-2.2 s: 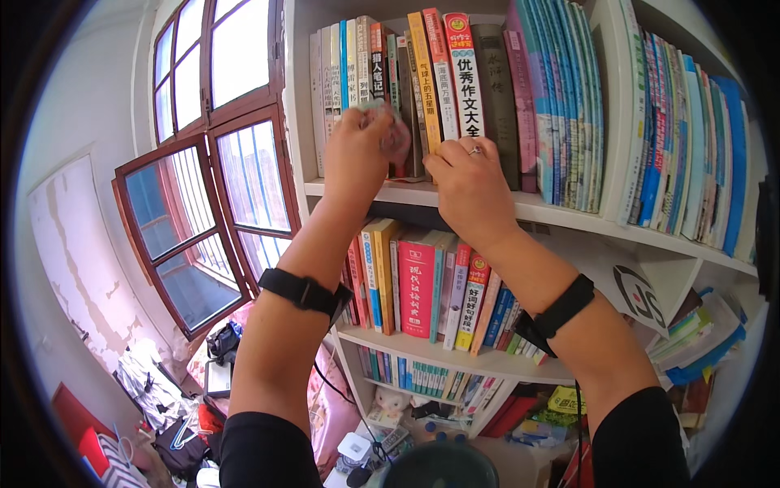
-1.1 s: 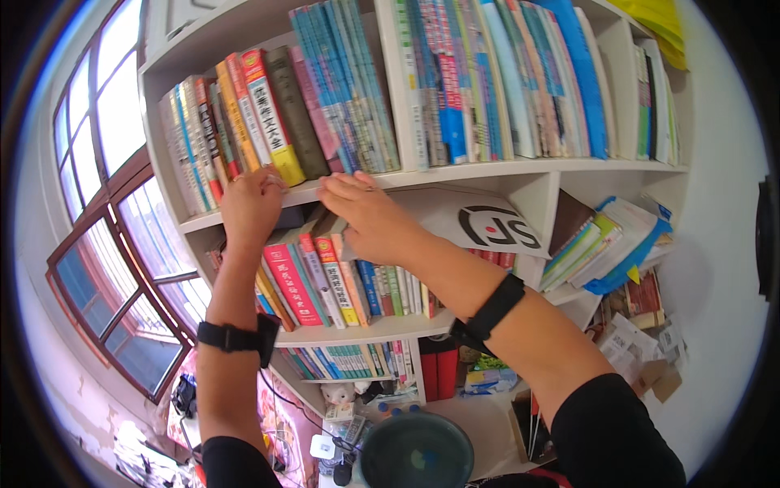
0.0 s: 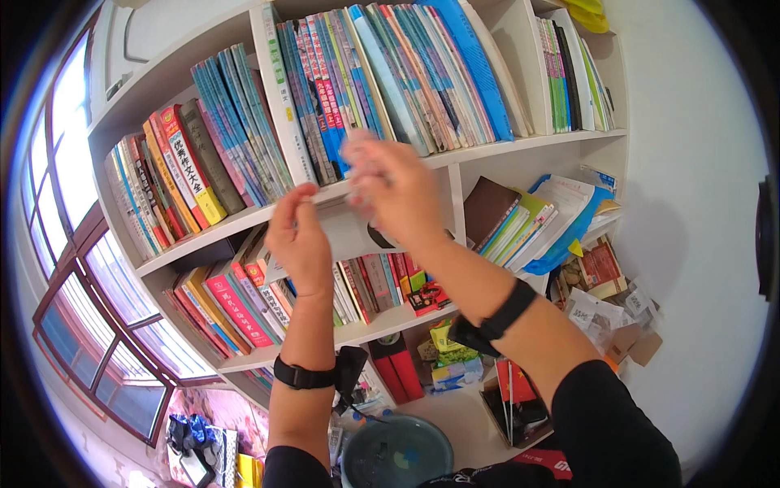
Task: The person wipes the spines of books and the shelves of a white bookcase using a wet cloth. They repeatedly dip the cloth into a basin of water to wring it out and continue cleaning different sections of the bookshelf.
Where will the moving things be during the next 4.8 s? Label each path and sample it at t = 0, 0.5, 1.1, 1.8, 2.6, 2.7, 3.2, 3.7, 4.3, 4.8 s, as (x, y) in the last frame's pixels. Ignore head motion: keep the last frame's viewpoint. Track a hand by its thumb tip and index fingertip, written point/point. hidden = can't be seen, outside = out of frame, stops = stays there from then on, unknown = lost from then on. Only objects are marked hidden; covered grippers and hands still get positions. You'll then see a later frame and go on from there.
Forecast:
pink and green cloth: (357, 156) (419, 157) (445, 184) (507, 149) hidden hidden hidden hidden (539, 140) (570, 128)
left hand: (305, 199)/(310, 189) (412, 153)/(417, 144) (448, 142)/(448, 136) (497, 151)/(501, 138) unknown
right hand: (367, 182)/(357, 155) (404, 185)/(400, 165) (443, 178)/(440, 156) (508, 165)/(508, 149) unknown

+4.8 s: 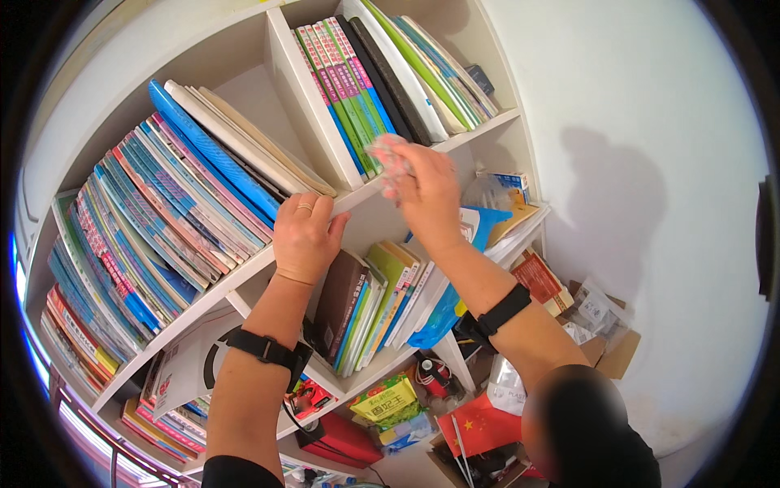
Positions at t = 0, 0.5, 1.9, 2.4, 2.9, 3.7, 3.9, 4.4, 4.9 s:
pink and green cloth: (388, 161) (360, 132) (347, 97) (364, 89) (281, 33) (355, 136) (344, 100) (343, 95) (360, 117)
left hand: (342, 217)/(330, 209) (359, 210)/(350, 200) (354, 168)/(320, 138) (351, 169)/(325, 131) (352, 161)/(336, 132) (351, 162)/(329, 130) (352, 158)/(329, 123) (365, 145)/(320, 116) (369, 143)/(320, 107)
right hand: (405, 177)/(397, 155) (374, 145)/(363, 130) (361, 110)/(348, 98) (382, 109)/(360, 91) (286, 37)/(275, 30) (369, 162)/(358, 140) (362, 126)/(350, 104) (363, 110)/(347, 96) (380, 133)/(362, 115)

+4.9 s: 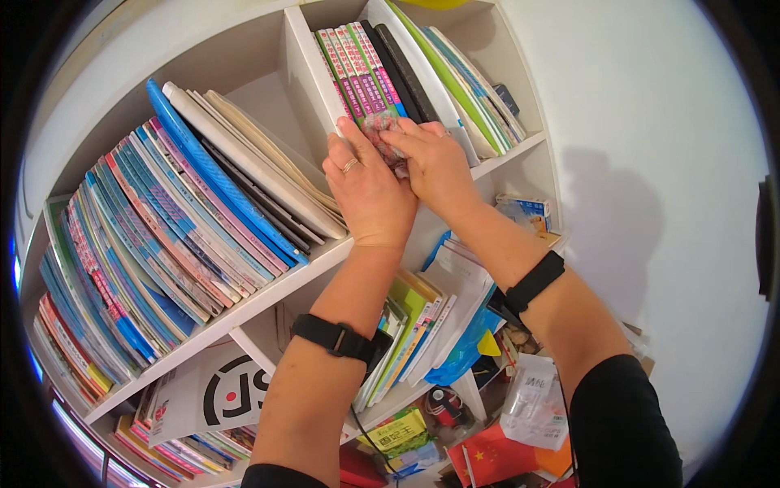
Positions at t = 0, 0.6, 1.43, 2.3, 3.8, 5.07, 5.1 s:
pink and green cloth: (385, 137) (405, 103) (417, 59) (440, 45) (489, 134) (483, 97) (486, 97)
left hand: (394, 166)/(342, 122) (395, 169)/(343, 124) (398, 165)/(350, 121) (409, 163)/(354, 116) (443, 190)/(446, 165) (460, 178)/(470, 171) (463, 176)/(474, 169)
right hand: (407, 156)/(388, 134) (418, 118)/(404, 94) (430, 78)/(421, 61) (452, 65)/(436, 44) (487, 166)/(484, 134) (491, 113)/(481, 93) (491, 105)/(481, 85)

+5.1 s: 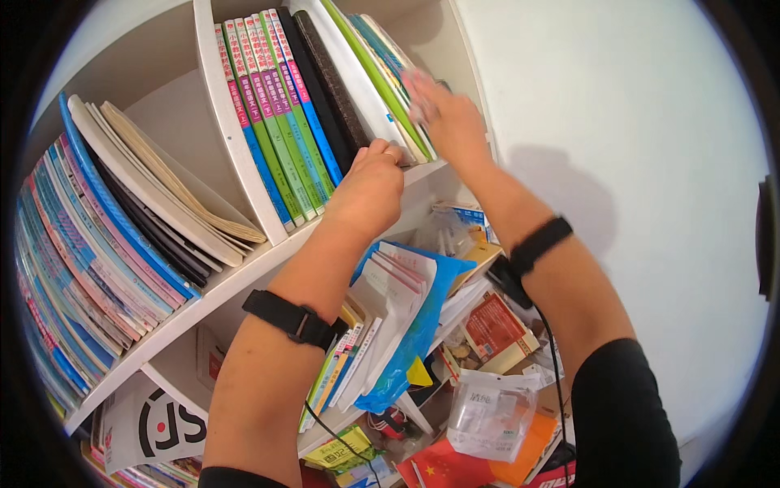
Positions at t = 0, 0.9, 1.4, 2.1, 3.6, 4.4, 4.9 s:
pink and green cloth: (418, 94) (491, 132) (486, 143) (479, 159) (403, 164) (393, 266) (448, 352)
left hand: (385, 186)/(399, 178) (378, 188)/(391, 178) (385, 188)/(398, 177) (380, 188)/(394, 176) (304, 194)/(313, 172) (294, 178)/(304, 160) (381, 292)/(371, 277)
right hand: (423, 103)/(413, 80) (498, 150)/(492, 125) (460, 128)/(452, 128) (487, 157)/(473, 140) (411, 172)/(397, 164) (403, 235)/(384, 207) (491, 316)/(452, 306)

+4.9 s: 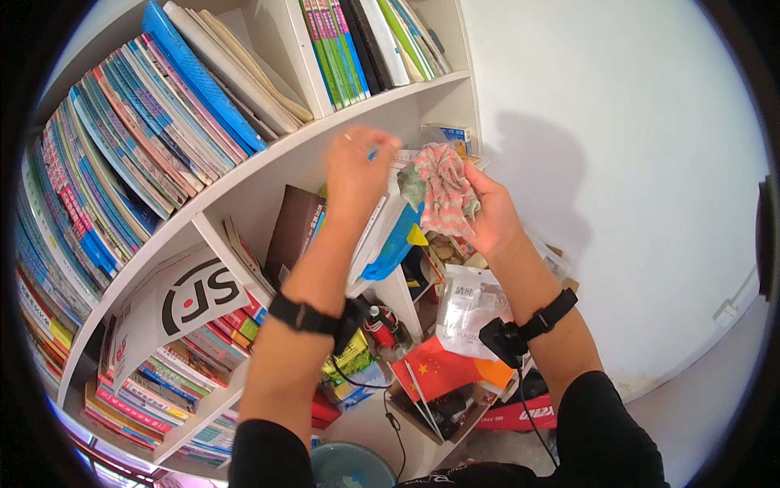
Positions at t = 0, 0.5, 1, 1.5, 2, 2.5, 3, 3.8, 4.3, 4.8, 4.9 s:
pink and green cloth: (441, 189) (443, 248) (460, 283) (459, 311) (471, 360) (460, 355) (472, 339) (481, 342) (473, 298) (445, 128) (430, 106)
left hand: (396, 144)/(388, 140) (414, 239)/(416, 227) (458, 273)/(443, 242) (424, 288)/(436, 273) (437, 325)/(460, 315) (430, 327)/(452, 324) (430, 314)/(450, 304) (465, 302)/(472, 311) (463, 276)/(462, 269) (410, 116)/(412, 112) (395, 98)/(392, 94)
right hand: (469, 162)/(443, 155) (480, 243)/(463, 210) (479, 280)/(475, 247) (509, 300)/(501, 295) (526, 361)/(520, 358) (533, 349)/(508, 360) (518, 336)/(493, 330) (507, 326)/(489, 315) (498, 284)/(477, 279) (457, 143)/(458, 114) (442, 107)/(450, 75)

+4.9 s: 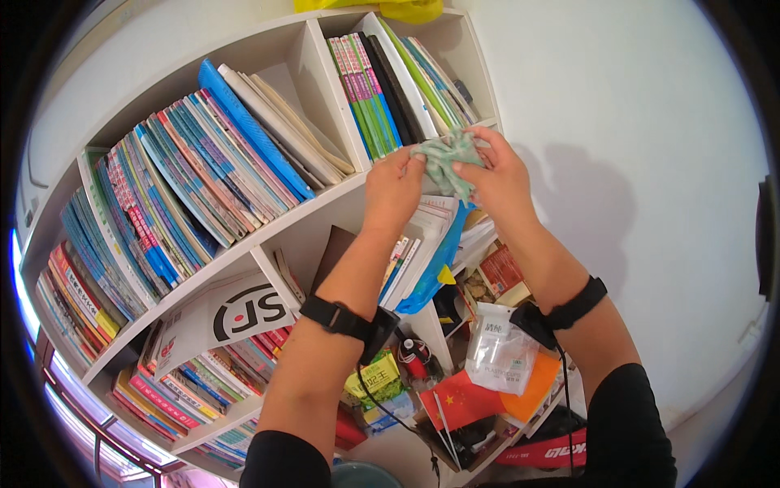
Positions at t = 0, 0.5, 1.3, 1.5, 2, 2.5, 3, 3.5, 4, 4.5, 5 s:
pink and green cloth: (447, 165) (373, 144) (396, 145) (409, 139) (386, 66) (405, 129) (357, 106) (390, 117) (417, 128) (424, 121) (466, 110)
left hand: (418, 159)/(417, 154) (355, 164)/(348, 166) (358, 165)/(352, 173) (359, 167)/(353, 173) (363, 165)/(358, 172) (360, 166)/(353, 173) (361, 167)/(356, 173) (354, 168)/(349, 174) (355, 163)/(350, 169) (422, 158)/(423, 136) (419, 160)/(430, 113)
right hand: (456, 166)/(463, 137) (381, 151)/(378, 137) (402, 160)/(395, 146) (414, 150)/(407, 132) (392, 81)/(384, 63) (411, 131)/(402, 118) (364, 117)/(359, 105) (400, 130)/(391, 120) (424, 140)/(419, 133) (423, 139)/(421, 130) (466, 116)/(473, 103)

